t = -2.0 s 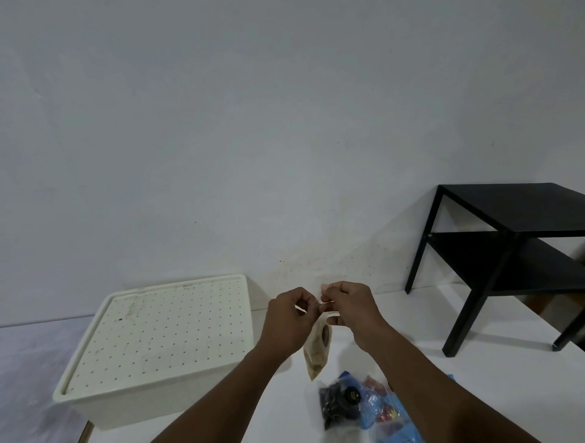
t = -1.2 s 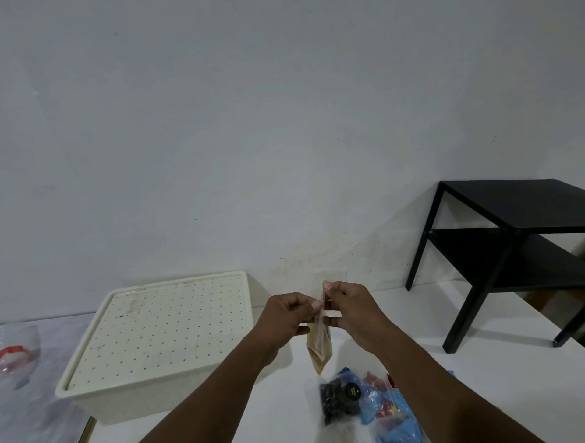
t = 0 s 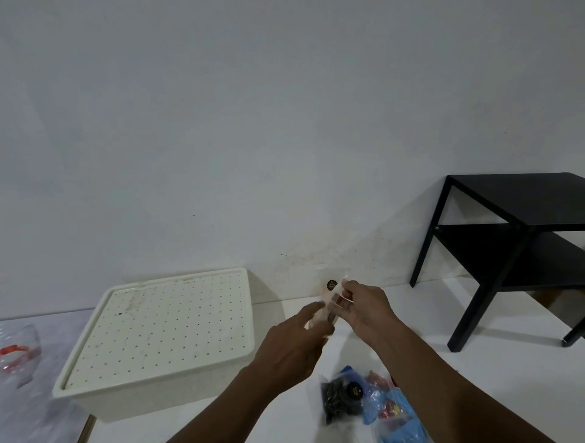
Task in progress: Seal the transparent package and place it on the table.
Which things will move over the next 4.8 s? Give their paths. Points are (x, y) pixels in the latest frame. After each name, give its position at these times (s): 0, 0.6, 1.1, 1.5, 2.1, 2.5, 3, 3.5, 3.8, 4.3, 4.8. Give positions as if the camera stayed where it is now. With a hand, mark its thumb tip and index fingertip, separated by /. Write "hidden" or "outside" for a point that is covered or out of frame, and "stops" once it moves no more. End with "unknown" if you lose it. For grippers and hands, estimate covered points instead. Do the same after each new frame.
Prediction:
clear bag of orange snacks: (325, 315) (330, 282) (316, 271) (316, 275) (314, 313) stops
clear bag of pale yellow snacks: hidden hidden hidden (321, 441) outside outside (340, 396) (327, 328) (325, 306) (324, 292) (315, 301)
left hand: (328, 346)/(333, 330) (314, 296)/(321, 286) (299, 286)/(303, 277) (301, 307)/(302, 294) outside/(326, 422) outside/(318, 431) (331, 388)/(327, 387) (320, 293)/(315, 296) (311, 277)/(305, 278) (311, 259)/(312, 266) (315, 259)/(308, 268)
right hand: (338, 287)/(339, 289) (341, 286)/(338, 286) (322, 284)/(317, 278) (333, 297)/(327, 295) outside/(354, 441) outside (354, 399)/(349, 400) (339, 295)/(343, 299) (332, 277)/(337, 284) (338, 261)/(345, 269) (330, 263)/(337, 270)

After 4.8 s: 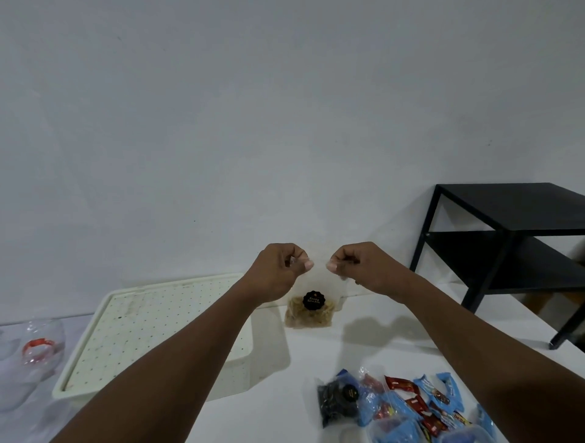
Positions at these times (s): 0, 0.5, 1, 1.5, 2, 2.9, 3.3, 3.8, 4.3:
clear bag of pale yellow snacks: (313, 298) (313, 304) (313, 310) (317, 311) (326, 305) (341, 314) (329, 309) stops
left hand: (313, 260)/(306, 269) (314, 260)/(310, 268) (316, 268)/(312, 275) (325, 275)/(318, 282) (321, 276)/(313, 284) (328, 281)/(322, 294) (338, 294)/(330, 300) (335, 295)/(327, 296) (320, 285)/(324, 294)
right hand: (327, 264)/(333, 271) (330, 263)/(334, 271) (332, 267)/(333, 276) (335, 270)/(332, 276) (340, 270)/(338, 276) (339, 269)/(338, 277) (337, 269)/(332, 277) (338, 268)/(334, 275) (329, 270)/(334, 274)

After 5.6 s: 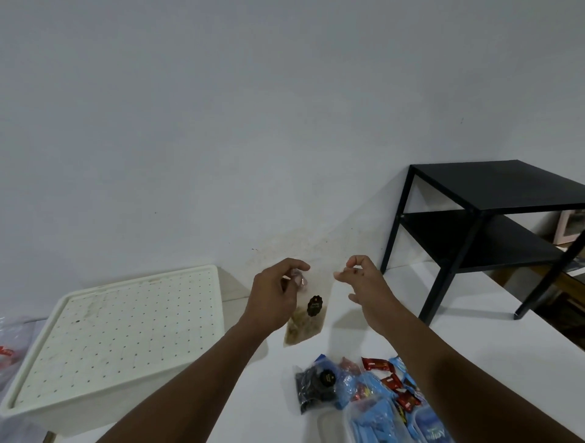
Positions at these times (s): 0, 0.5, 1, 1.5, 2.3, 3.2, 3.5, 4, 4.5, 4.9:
clear bag of pale yellow snacks: (309, 309) (320, 298) (312, 292) (317, 296) stops
clear bag of dark snacks: (320, 384) (320, 384) (320, 384) (320, 384) (323, 368) (284, 311) (287, 310) (286, 302) (276, 308) (284, 308)
left hand: (293, 276)/(307, 271) (296, 274)/(302, 273) (299, 286)/(304, 277) (310, 308)/(308, 296) (326, 343)/(318, 336) (271, 268)/(267, 273) (273, 253)/(268, 256) (268, 247)/(267, 253) (265, 248)/(261, 256) (274, 259)/(271, 265)
right hand: (334, 272)/(343, 268) (338, 278)/(338, 273) (324, 275)/(320, 272) (335, 293)/(331, 292) (343, 336)/(339, 338) (298, 271)/(304, 273) (309, 255)/(316, 259) (294, 253)/(305, 260) (288, 254)/(293, 262) (297, 251)/(296, 260)

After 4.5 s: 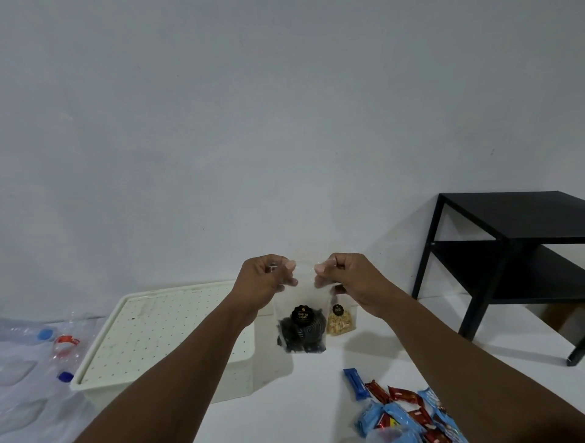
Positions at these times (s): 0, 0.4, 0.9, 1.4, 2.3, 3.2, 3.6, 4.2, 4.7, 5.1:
clear bag of dark snacks: (303, 315) (310, 316) (321, 325) (331, 327) (328, 309) (335, 328) (321, 332) (331, 318) (360, 323) (360, 325)
left hand: (296, 261)/(292, 268) (304, 270)/(300, 275) (317, 283)/(310, 287) (326, 287)/(314, 292) (327, 289)/(322, 304) (340, 290)/(328, 302) (338, 299)/(325, 307) (330, 284)/(325, 291) (346, 307)/(357, 298) (352, 303)/(354, 297)
right hand: (316, 267)/(320, 274) (324, 265)/(323, 274) (329, 271)/(328, 277) (336, 266)/(335, 273) (352, 265)/(348, 271) (337, 273)/(334, 280) (330, 280)/(327, 277) (352, 280)/(348, 274) (378, 277)/(376, 272) (373, 306)/(371, 299)

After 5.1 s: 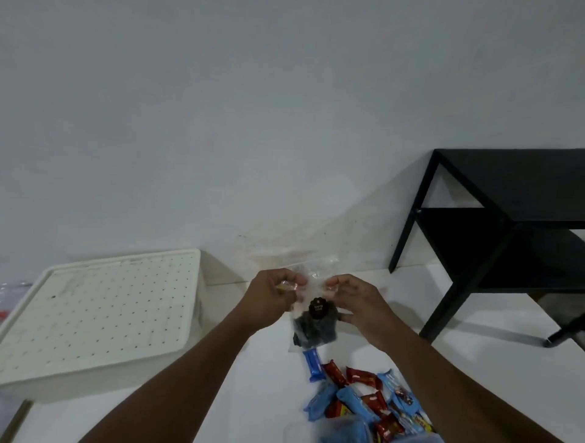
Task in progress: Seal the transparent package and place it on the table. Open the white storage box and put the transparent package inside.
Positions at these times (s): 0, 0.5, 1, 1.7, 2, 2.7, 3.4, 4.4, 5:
clear bag of dark snacks: (315, 311) (309, 307) (306, 299) stops
white perforated box lid: (105, 311) (105, 311) (105, 311) (105, 311) (105, 311) (139, 306) (142, 285) (173, 429) outside
left hand: (301, 294)/(303, 286) (296, 292)/(299, 282) (301, 299)/(294, 283) (202, 327)/(189, 301) (128, 342)/(122, 313) (52, 358)/(27, 333) (30, 346)/outside outside outside
right hand: (326, 297)/(325, 288) (321, 289)/(317, 284) (325, 282)/(322, 273) (232, 303)/(232, 292) (174, 311)/(181, 297) (155, 320)/(174, 299) (156, 305)/(173, 288) outside outside

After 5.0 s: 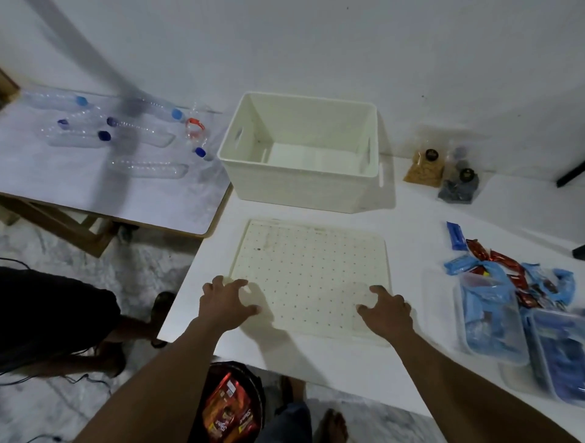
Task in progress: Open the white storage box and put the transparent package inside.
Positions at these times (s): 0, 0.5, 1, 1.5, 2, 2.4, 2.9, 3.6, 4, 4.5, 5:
clear bag of orange snacks: (427, 164) (427, 164) (427, 164) (427, 162) (429, 159) (408, 105) (308, 109) (310, 141) (305, 140) stops
clear bag of dark snacks: (461, 182) (461, 182) (461, 182) (457, 182) (456, 183) (448, 129) (353, 116) (341, 140) (349, 140) stops
left hand: (263, 307)/(245, 280) (322, 247)/(318, 236) (423, 190)/(417, 179) (433, 178)/(430, 163) (427, 167)/(438, 154) (402, 113)/(416, 93) (297, 115)/(309, 101) (304, 147)/(308, 131) (343, 122)/(348, 119) (429, 156)/(431, 152) (441, 169)/(442, 166)
right hand: (358, 304)/(371, 289) (381, 251)/(390, 245) (481, 193)/(482, 189) (465, 176)/(467, 167) (477, 182)/(473, 171) (470, 122)/(468, 112) (368, 105)/(361, 99) (348, 124)/(351, 127) (392, 112)/(390, 112) (481, 167)/(481, 160) (464, 175)/(462, 167)

